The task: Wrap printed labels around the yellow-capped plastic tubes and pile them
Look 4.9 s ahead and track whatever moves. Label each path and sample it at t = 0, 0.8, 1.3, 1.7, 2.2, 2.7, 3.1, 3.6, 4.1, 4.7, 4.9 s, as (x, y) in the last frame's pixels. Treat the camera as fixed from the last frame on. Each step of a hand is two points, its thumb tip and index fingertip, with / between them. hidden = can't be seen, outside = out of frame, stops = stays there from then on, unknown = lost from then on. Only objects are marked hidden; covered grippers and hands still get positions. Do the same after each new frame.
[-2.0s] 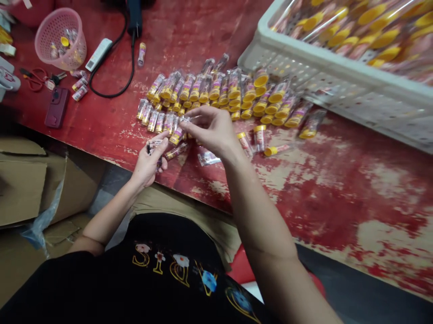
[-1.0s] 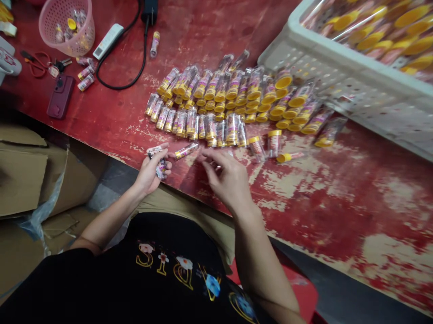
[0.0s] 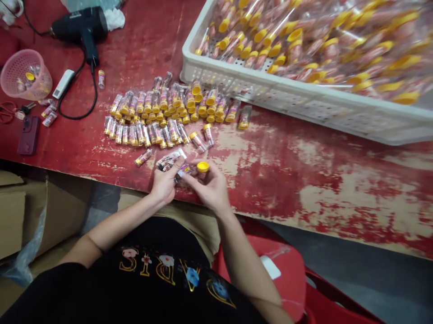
stack of printed labels: (169, 165) (168, 164) (167, 168) (168, 173) (157, 168) (141, 169) (158, 167) (158, 165) (160, 167) stops
yellow-capped plastic tube: (202, 171) (218, 175) (191, 175) (187, 172) (174, 164) hidden hidden hidden hidden hidden hidden
yellow-capped plastic tube: (198, 142) (198, 142) (198, 142) (198, 142) (198, 142) (200, 142) (189, 170) (208, 160) (209, 181) (198, 187) (197, 186)
left hand: (186, 157)/(177, 158) (183, 153)/(172, 163) (195, 167)/(183, 168) (196, 178)/(183, 161) (180, 167)/(169, 151) (149, 156)/(149, 152) (172, 158)/(170, 160) (170, 152)/(166, 153) (172, 151)/(173, 155) (172, 152)/(169, 155) (175, 155)/(173, 160)
right hand: (195, 169)/(196, 164) (212, 179)/(218, 164) (204, 190)/(210, 172) (198, 185)/(197, 175) (185, 174)/(184, 166) (190, 138)/(190, 134) (174, 169)/(180, 169) (204, 164)/(199, 160) (203, 185)/(217, 172) (196, 196)/(206, 186) (194, 194)/(204, 182)

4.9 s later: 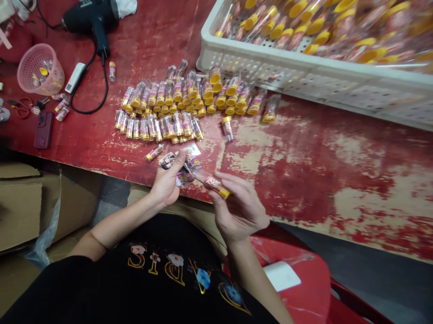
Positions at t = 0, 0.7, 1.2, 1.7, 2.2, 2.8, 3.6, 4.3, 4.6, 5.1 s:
stack of printed labels: (171, 164) (173, 172) (166, 171) (141, 162) (155, 164) (169, 165) (170, 160) stops
yellow-capped plastic tube: (212, 184) (195, 169) (185, 166) (162, 125) (159, 126) (159, 126) hidden hidden hidden hidden
yellow-capped plastic tube: (228, 128) (228, 128) (228, 128) (228, 128) (221, 145) (208, 164) (249, 160) (252, 165) (244, 181) (241, 176)
left hand: (188, 150)/(186, 155) (199, 174)/(182, 145) (192, 173)/(179, 143) (143, 152)/(142, 143) (167, 155)/(167, 154) (184, 153)/(180, 153) (192, 152)/(177, 162) (194, 152)/(181, 165) stops
right hand: (208, 192)/(221, 180) (203, 183)/(207, 172) (195, 179)/(198, 168) (166, 133)/(162, 128) (208, 150)/(211, 146) (192, 160)/(192, 161) (240, 164)/(234, 153) (262, 171)/(265, 149) (242, 191)/(264, 179) (239, 184)/(261, 172)

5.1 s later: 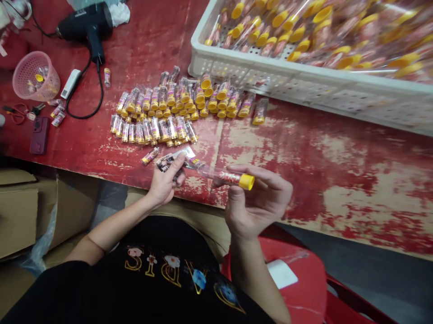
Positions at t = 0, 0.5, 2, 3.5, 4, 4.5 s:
stack of printed labels: (168, 164) (172, 167) (165, 166) (152, 162) (163, 163) (160, 170)
yellow-capped plastic tube: (231, 178) (232, 177) (186, 162) hidden hidden hidden
left hand: (187, 155)/(177, 168) (192, 159)/(181, 171) (186, 160)/(180, 165) (165, 157)/(159, 157) (177, 156)/(165, 162) (173, 164)/(163, 167)
right hand: (230, 186)/(250, 174) (237, 183)/(253, 169) (198, 172)/(197, 165) unknown

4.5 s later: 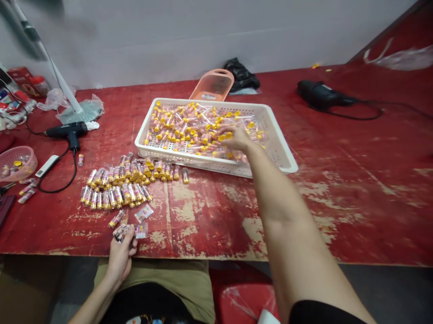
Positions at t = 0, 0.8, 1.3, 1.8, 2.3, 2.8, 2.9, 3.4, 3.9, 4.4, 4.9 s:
stack of printed labels: (128, 233) (143, 236) (150, 228) (122, 231) (128, 233) (135, 231) (137, 232) (141, 240) (136, 240) (125, 231) (120, 227)
yellow-capped plastic tube: hidden hidden (162, 223) (150, 226) (167, 232) (161, 239) (158, 239) (159, 237) (153, 235) (140, 223) (138, 185)
yellow-capped plastic tube: hidden hidden (177, 210) (177, 210) (177, 210) (177, 210) (177, 210) (177, 210) (177, 210) (177, 210) (169, 217)
left hand: (137, 227)/(131, 230) (152, 230)/(147, 236) (161, 223)/(157, 230) (129, 221)/(131, 228) (135, 223)/(135, 232) (150, 228)/(151, 235) (152, 230)/(153, 238) (154, 240)/(155, 248) (150, 238)/(151, 246) (135, 225)/(136, 232) (129, 218)/(132, 216)
right hand: (217, 142)/(218, 135) (172, 204)/(161, 188) (164, 232)/(166, 229) (147, 230)/(149, 216) (165, 239)/(172, 231) (170, 256)/(173, 244) (168, 254)/(171, 234) (167, 246)/(164, 239) (160, 241)/(157, 236) (146, 226)/(142, 222) (178, 209)/(179, 206)

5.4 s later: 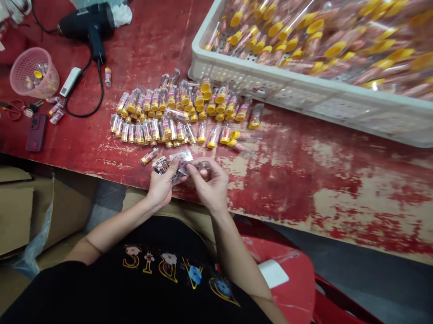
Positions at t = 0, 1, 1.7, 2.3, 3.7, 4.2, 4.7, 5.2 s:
stack of printed labels: (164, 167) (167, 164) (171, 164) (173, 168) (133, 147) (133, 152) (158, 159) (168, 162)
yellow-capped plastic tube: (202, 168) (231, 189) (213, 183) (196, 171) hidden hidden hidden hidden
left hand: (181, 159)/(177, 163) (184, 155)/(174, 161) (189, 158)/(181, 164) (198, 176)/(188, 165) (143, 138)/(140, 133) (135, 140)/(140, 138) (174, 151)/(166, 154) unknown
right hand: (186, 166)/(189, 167) (215, 187)/(224, 177) (212, 190)/(217, 175) (206, 187)/(207, 172) (177, 120)/(179, 117) (151, 128)/(158, 131) (182, 157)/(179, 159) (223, 147)/(230, 144)

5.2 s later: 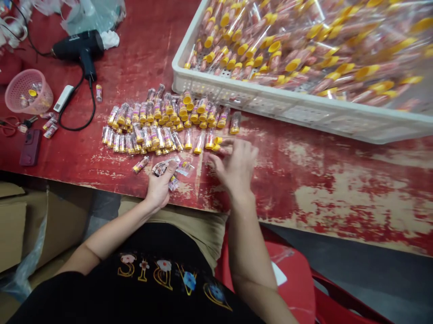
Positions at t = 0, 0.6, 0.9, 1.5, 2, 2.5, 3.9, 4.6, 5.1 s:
stack of printed labels: (157, 170) (169, 174) (164, 174) (157, 177) (160, 181) (159, 184) (142, 170) (155, 169) (151, 169)
yellow-capped plastic tube: (222, 149) (221, 184) (201, 189) (187, 194) (182, 181) (181, 182) hidden hidden hidden
yellow-capped plastic tube: (200, 142) (200, 142) (200, 142) (200, 142) (200, 142) (200, 142) (200, 142) (189, 169) (192, 172)
right hand: (208, 154)/(214, 150) (207, 186)/(238, 179) (210, 204)/(216, 190) (196, 205)/(193, 180) (190, 195)/(186, 178) (190, 188)/(193, 182) (166, 159)/(165, 162) (178, 170)/(181, 168) (181, 175)/(182, 166)

